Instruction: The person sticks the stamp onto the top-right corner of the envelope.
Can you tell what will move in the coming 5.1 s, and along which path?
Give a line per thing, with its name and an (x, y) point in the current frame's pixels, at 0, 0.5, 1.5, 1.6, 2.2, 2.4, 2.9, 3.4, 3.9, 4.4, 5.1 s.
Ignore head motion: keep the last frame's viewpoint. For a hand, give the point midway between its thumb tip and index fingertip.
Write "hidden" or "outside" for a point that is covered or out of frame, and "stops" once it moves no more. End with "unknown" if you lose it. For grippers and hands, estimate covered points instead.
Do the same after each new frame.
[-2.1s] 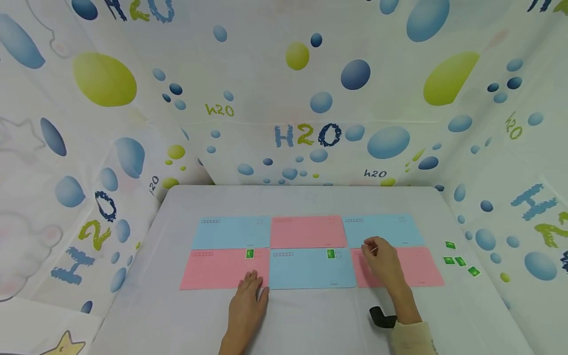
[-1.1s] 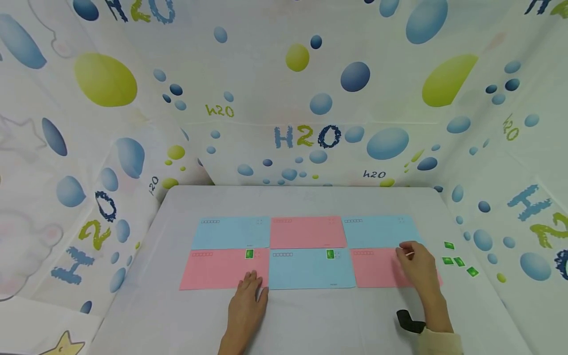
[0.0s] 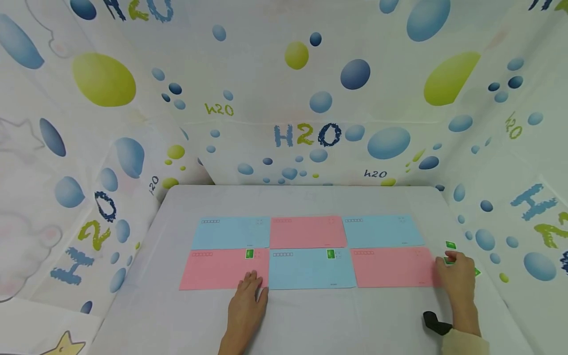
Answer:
green postage stamp: (449, 260) (449, 260) (450, 261) (451, 262) (448, 261) (445, 258) (439, 253) (434, 254) (434, 254) (437, 254) (430, 251)

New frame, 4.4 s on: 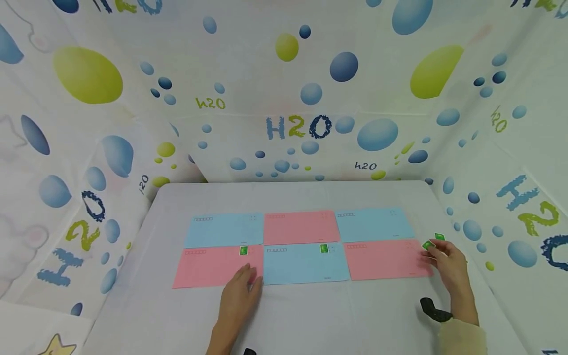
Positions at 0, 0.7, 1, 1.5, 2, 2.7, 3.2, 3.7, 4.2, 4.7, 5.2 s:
green postage stamp: (427, 245) (420, 242) (414, 242) (404, 241) stops
left hand: (252, 273) (283, 264) (303, 261) (329, 267) (343, 269) stops
right hand: (421, 244) (418, 243) (410, 241) (402, 241) (400, 243) (400, 244) (400, 244) (399, 243) (405, 241) (427, 237) (431, 239)

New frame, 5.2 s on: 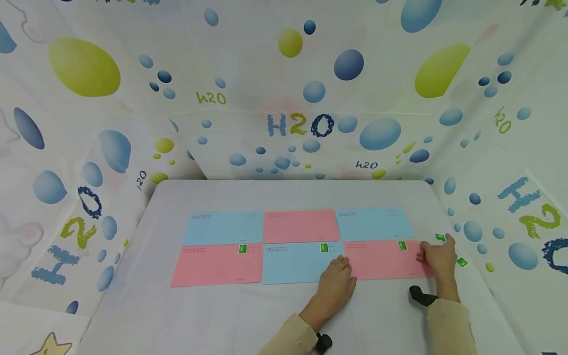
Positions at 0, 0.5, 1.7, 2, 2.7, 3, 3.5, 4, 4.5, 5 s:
green postage stamp: hidden hidden (453, 254) (452, 253) (434, 240) (432, 239) (430, 243) (425, 243) stops
left hand: (344, 272) (346, 272) (345, 271) (345, 272) (345, 272) (346, 272) (346, 271) (346, 270) (340, 248) (333, 243)
right hand: (431, 239) (429, 243) (449, 260) (450, 258) (431, 242) (429, 242) (428, 243) (419, 243) stops

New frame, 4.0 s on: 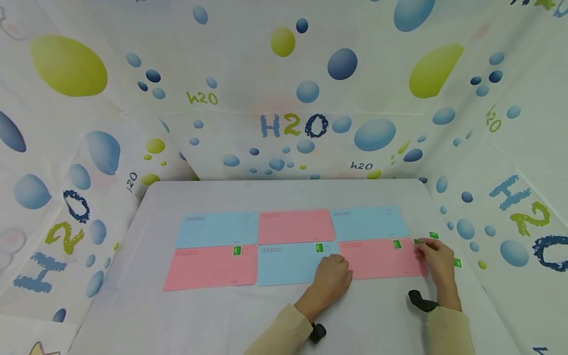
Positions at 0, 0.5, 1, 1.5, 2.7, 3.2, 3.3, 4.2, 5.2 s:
green postage stamp: (419, 242) (420, 241) (416, 241) (416, 237) (398, 214) (387, 209) (385, 209) stops
left hand: (341, 270) (335, 249) (328, 243) stops
right hand: (413, 242) (413, 241) (412, 242) (414, 240) (395, 214) (384, 210) (383, 210) stops

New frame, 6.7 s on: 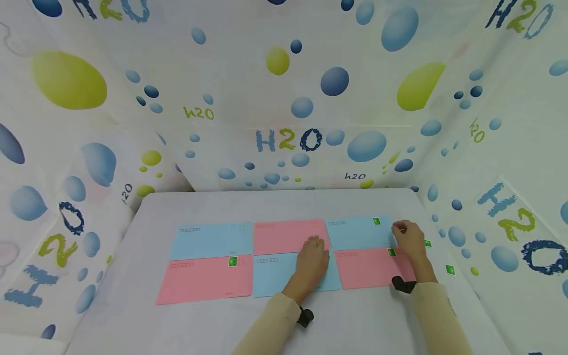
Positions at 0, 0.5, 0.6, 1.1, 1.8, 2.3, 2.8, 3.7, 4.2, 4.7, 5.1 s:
green postage stamp: (428, 243) (428, 243) (428, 243) (428, 243) (425, 241) (426, 242) (424, 241) (408, 239) (391, 235) (385, 231) (380, 231)
left hand: (317, 246) (289, 247) (281, 249) (259, 250) (254, 252) stops
right hand: (387, 226) (413, 231) (417, 232) (429, 241) (421, 244) (422, 244) (421, 244) (402, 235) (383, 235) (375, 233) (374, 229)

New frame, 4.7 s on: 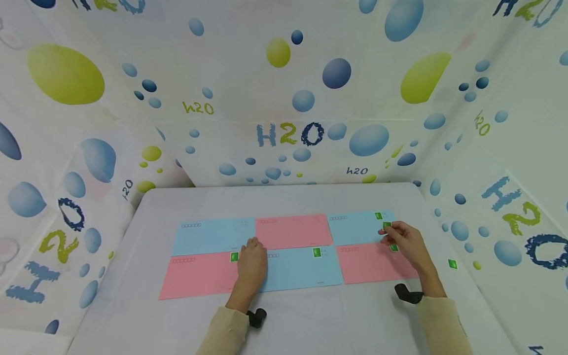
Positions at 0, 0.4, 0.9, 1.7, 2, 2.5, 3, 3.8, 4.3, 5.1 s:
green postage stamp: (387, 226) (382, 226) (368, 219) (340, 217) (327, 217) (315, 218) (312, 221) stops
right hand: (377, 229) (376, 224) (362, 220) (334, 218) (322, 216) (311, 217) (306, 220) (307, 219) (307, 219) (321, 219)

